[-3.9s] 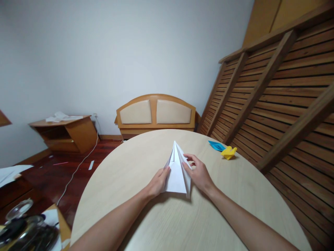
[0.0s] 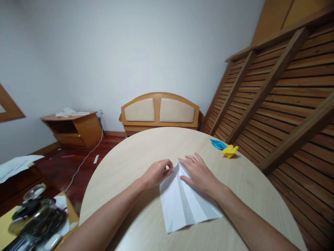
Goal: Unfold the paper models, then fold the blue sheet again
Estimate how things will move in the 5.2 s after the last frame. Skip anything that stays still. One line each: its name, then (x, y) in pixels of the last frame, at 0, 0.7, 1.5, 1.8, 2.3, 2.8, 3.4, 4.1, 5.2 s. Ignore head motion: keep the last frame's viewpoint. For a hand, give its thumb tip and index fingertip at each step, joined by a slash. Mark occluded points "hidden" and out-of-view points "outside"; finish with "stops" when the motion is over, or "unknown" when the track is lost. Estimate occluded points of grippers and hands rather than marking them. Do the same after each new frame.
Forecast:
white origami paper: (186, 198) (183, 195) (188, 194) (191, 188) (187, 190) stops
yellow origami paper: (230, 151) (230, 151) (230, 151) (230, 151) (231, 148) (174, 169) (173, 165) (178, 168) (182, 170)
left hand: (172, 170)/(172, 170) (167, 160)/(164, 162) (184, 185)/(180, 167) (182, 185)/(177, 165) (177, 170)/(176, 160) (172, 158)/(181, 163) (180, 168)/(171, 151) (182, 177)/(175, 151) (181, 169)/(179, 166)
right hand: (182, 176)/(177, 161) (190, 175)/(191, 170) (177, 172)/(174, 165) (186, 169)/(185, 161) (224, 156)/(221, 151) (182, 168)/(176, 167) (178, 168)/(180, 155) (179, 173)/(180, 155) (182, 164)/(181, 160)

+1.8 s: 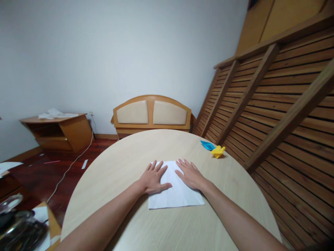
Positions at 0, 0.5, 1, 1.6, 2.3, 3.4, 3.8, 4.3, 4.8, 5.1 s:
yellow origami paper: (218, 151) (217, 148) (161, 170) (162, 167) (167, 169) (171, 171) (171, 172) (168, 174) (171, 167) (168, 165)
left hand: (172, 186)/(168, 166) (167, 171)/(167, 162) (162, 160)/(171, 164) (169, 169)/(162, 153) (171, 178)/(164, 153) (170, 170)/(169, 167) (168, 165)/(169, 167) (160, 156)/(159, 160) (166, 164)/(165, 166) (164, 162)/(163, 165)
right hand: (176, 170)/(176, 162) (211, 156)/(209, 152) (170, 169)/(165, 168) (167, 169)/(170, 157) (168, 174)/(169, 157) (171, 165)/(171, 161) (172, 165)/(171, 165) (174, 169)/(169, 176) (168, 171)/(168, 166) (172, 167)/(169, 166)

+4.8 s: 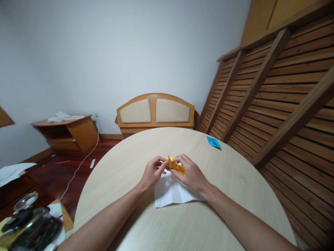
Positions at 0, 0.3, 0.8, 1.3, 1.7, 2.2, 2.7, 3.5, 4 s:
left hand: (169, 162)/(169, 164) (168, 161)/(167, 163) (170, 168)/(171, 163) (166, 160)/(161, 152) (171, 161)/(170, 163) (165, 157)/(163, 160) (162, 155)/(160, 158) (171, 162)/(169, 161) (168, 160)/(168, 160)
right hand: (172, 170)/(171, 164) (175, 166)/(172, 165) (176, 162)/(177, 160) (174, 165)/(170, 162) (176, 160)/(175, 160) (177, 167)/(176, 166) (172, 178)/(173, 178) (173, 170)/(172, 162) (179, 162)/(175, 161)

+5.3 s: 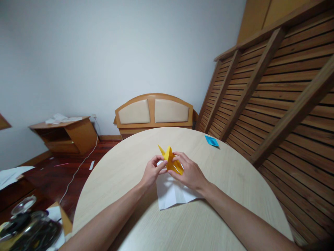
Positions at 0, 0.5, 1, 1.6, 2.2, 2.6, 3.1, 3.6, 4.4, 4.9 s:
yellow origami paper: (170, 160) (171, 158) (174, 158) (176, 164) (170, 164) (170, 163) (172, 162) (173, 162) (175, 158) (174, 158)
right hand: (170, 171)/(171, 162) (174, 161)/(173, 163) (179, 154)/(179, 160) (178, 153)/(177, 158) (173, 167)/(170, 158) (175, 162)/(175, 161) (180, 156)/(178, 158) (181, 159)/(177, 159) (187, 148)/(186, 151) (183, 154)/(181, 156)

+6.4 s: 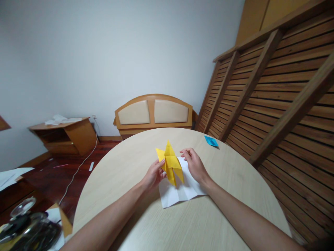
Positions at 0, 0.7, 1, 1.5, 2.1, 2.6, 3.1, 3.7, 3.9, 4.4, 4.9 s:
yellow origami paper: (170, 162) (166, 157) (165, 159) (170, 153) (178, 157) (175, 159) (180, 179) (178, 188) stops
blue origami paper: (212, 142) (212, 142) (212, 142) (212, 142) (212, 142) (212, 142) (212, 142) (212, 142) (210, 141) (163, 156) (165, 166)
left hand: (167, 160)/(170, 161) (166, 162)/(167, 158) (168, 163)/(169, 158) (156, 154)/(157, 150) (147, 150)/(156, 153) (161, 160)/(159, 159) (163, 164)/(156, 157) (185, 193)/(187, 178) (184, 194)/(186, 178) (166, 158)/(159, 152) (170, 165)/(167, 157)
right hand: (184, 151)/(182, 154) (173, 165)/(173, 158) (172, 166)/(172, 165) (181, 154)/(181, 154) (191, 150)/(189, 146) (189, 150)/(191, 150) (192, 171)/(189, 159) (210, 151)/(213, 144) (212, 148)/(214, 145) (178, 153)/(175, 153) (175, 165)/(173, 162)

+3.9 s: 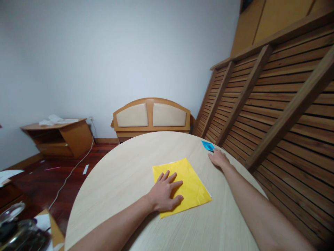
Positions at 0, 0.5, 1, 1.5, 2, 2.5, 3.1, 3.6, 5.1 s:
blue origami paper: (208, 146) (165, 161) (168, 170) (168, 173) (169, 177) (172, 174) (174, 174) (170, 166) (170, 167)
left hand: (183, 199)/(184, 182) (165, 163)/(158, 155) (170, 169)/(166, 161) (173, 173)/(168, 163) (169, 168)/(167, 171) (172, 173)/(169, 167) (167, 175)/(169, 167) (164, 169)/(164, 170) (166, 163)/(165, 175)
right hand: (209, 153)/(212, 149) (177, 157)/(174, 158) (174, 169)/(172, 166) (175, 172)/(173, 170) (174, 175)/(172, 174) (177, 168)/(176, 169) (179, 164)/(178, 165) (174, 173)/(173, 174) (173, 172)/(171, 172)

